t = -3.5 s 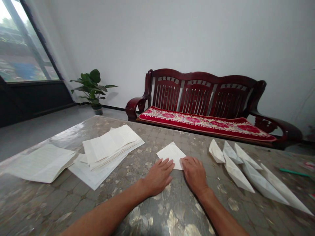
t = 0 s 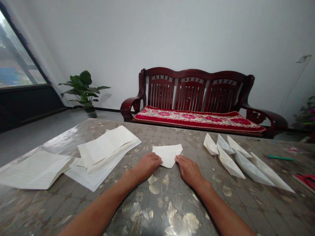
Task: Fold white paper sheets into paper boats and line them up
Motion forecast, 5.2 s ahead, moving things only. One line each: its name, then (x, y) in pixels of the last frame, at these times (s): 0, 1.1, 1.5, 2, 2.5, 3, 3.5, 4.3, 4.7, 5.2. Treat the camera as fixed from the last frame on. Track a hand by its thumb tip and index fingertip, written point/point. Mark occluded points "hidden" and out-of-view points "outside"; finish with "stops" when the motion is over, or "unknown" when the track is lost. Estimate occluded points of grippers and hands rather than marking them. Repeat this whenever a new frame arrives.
left hand: (161, 165)/(161, 166) (164, 161)/(162, 163) (160, 159)/(161, 157) (160, 158)/(161, 157) (160, 157)/(162, 156) (161, 157)/(162, 155) (163, 155)/(167, 151) (174, 155)/(174, 147) (174, 153)/(173, 144) (173, 150)/(173, 142)
right hand: (181, 164)/(173, 160) (176, 166)/(177, 169) (175, 167)/(173, 166) (174, 167)/(172, 167) (174, 168)/(169, 166) (173, 169)/(169, 167) (172, 169)/(169, 166) (173, 171)/(170, 170) (173, 171)/(171, 173) (173, 175)/(171, 179)

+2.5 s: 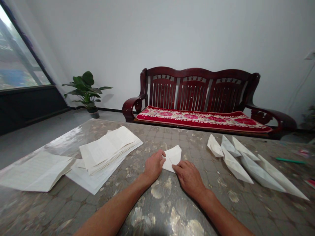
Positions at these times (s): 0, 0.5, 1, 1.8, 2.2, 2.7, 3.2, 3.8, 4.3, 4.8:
partly folded white paper sheet: (172, 158) (173, 158) (173, 158) (172, 156) (173, 157) (174, 158) (174, 167) (174, 164) (171, 167) (172, 166)
left hand: (163, 159)/(164, 157) (163, 159)/(164, 157) (165, 157)/(169, 153) (176, 157)/(177, 148) (176, 154)/(175, 146) (175, 152)/(175, 144) (178, 159)/(183, 148) (176, 181)/(179, 165) (157, 167)/(157, 165) (165, 184)/(171, 174)
right hand: (177, 171)/(172, 169) (175, 172)/(172, 169) (175, 172)/(172, 169) (176, 174)/(173, 173) (175, 174)/(173, 176) (176, 179)/(173, 183) (183, 167)/(182, 170) (179, 167)/(180, 169) (181, 167)/(179, 167) (182, 167)/(179, 166)

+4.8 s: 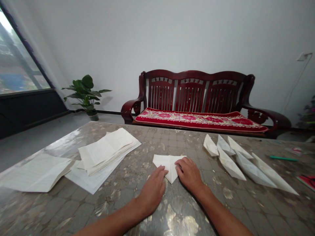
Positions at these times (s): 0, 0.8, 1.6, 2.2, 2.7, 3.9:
left hand: (162, 183)/(168, 174) (176, 190)/(178, 171) (173, 177)/(178, 172) (167, 163)/(173, 154) (166, 163)/(165, 165) (175, 174)/(178, 162)
right hand: (179, 166)/(176, 165) (187, 161)/(184, 155) (183, 161)/(181, 159) (181, 163)/(176, 162) (182, 164)/(178, 165) (185, 168)/(181, 168)

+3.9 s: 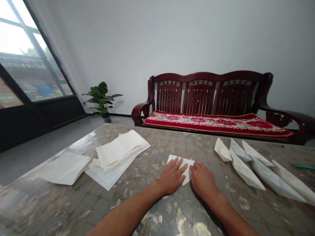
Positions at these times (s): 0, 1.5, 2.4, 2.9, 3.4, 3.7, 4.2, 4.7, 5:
partly folded white paper sheet: (182, 167) (184, 169) (186, 179) (185, 161) stops
left hand: (184, 177)/(187, 165) (177, 167)/(177, 157) (178, 179)/(178, 167) (174, 156)/(175, 158) (174, 160)/(176, 162) (176, 171)/(176, 169) (176, 165)/(174, 168) (174, 162)/(169, 164) (174, 162)/(168, 163)
right hand: (194, 172)/(191, 172) (194, 171)/(192, 160) (195, 173)/(196, 171) (198, 161)/(194, 161) (199, 163)/(195, 165) (200, 169)/(195, 171) (197, 166)/(200, 172) (198, 166)/(201, 168) (199, 166)/(202, 169)

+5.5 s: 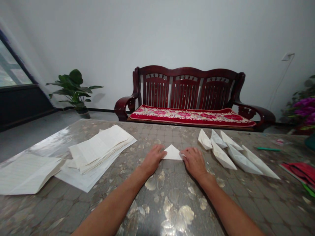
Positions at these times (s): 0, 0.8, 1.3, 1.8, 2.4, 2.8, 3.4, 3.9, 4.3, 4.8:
partly folded white paper sheet: (172, 153) (172, 154) (173, 154) (174, 154) (169, 153) (173, 152) (177, 144) (180, 147) (176, 151) (172, 153)
left hand: (161, 155)/(167, 154) (172, 168)/(172, 156) (175, 158)/(177, 152) (175, 148)/(175, 142) (166, 139)/(168, 137) (174, 157)/(175, 154) (171, 149)/(174, 145) (169, 150)/(174, 145) (171, 158)/(172, 154) (165, 149)/(167, 148)
right hand: (184, 156)/(180, 154) (174, 165)/(177, 152) (175, 161)/(178, 151) (177, 162)/(179, 151) (179, 158)/(178, 150) (180, 157)/(178, 151) (179, 152)/(186, 141) (179, 155)/(180, 148) (181, 154)/(180, 145) (182, 159)/(175, 155)

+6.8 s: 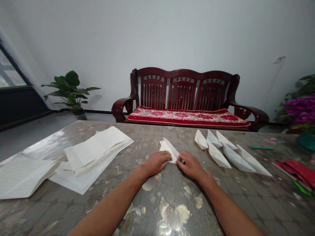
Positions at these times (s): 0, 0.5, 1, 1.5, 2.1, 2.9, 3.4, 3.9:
partly folded white paper sheet: (169, 151) (170, 151) (170, 151) (166, 150) (166, 150) (168, 156) (167, 156) (165, 159)
left hand: (167, 162)/(171, 162) (171, 171)/(177, 165) (170, 167)/(175, 164) (170, 167)/(175, 165) (172, 164)/(175, 158) (169, 154)/(170, 145) (164, 154)/(168, 147) (161, 158)/(159, 152)
right hand: (179, 162)/(179, 164) (179, 161)/(177, 149) (183, 161)/(179, 149) (176, 163)/(173, 161) (177, 163)/(173, 164) (176, 161)/(173, 163) (177, 161)/(176, 160) (176, 160)/(176, 158)

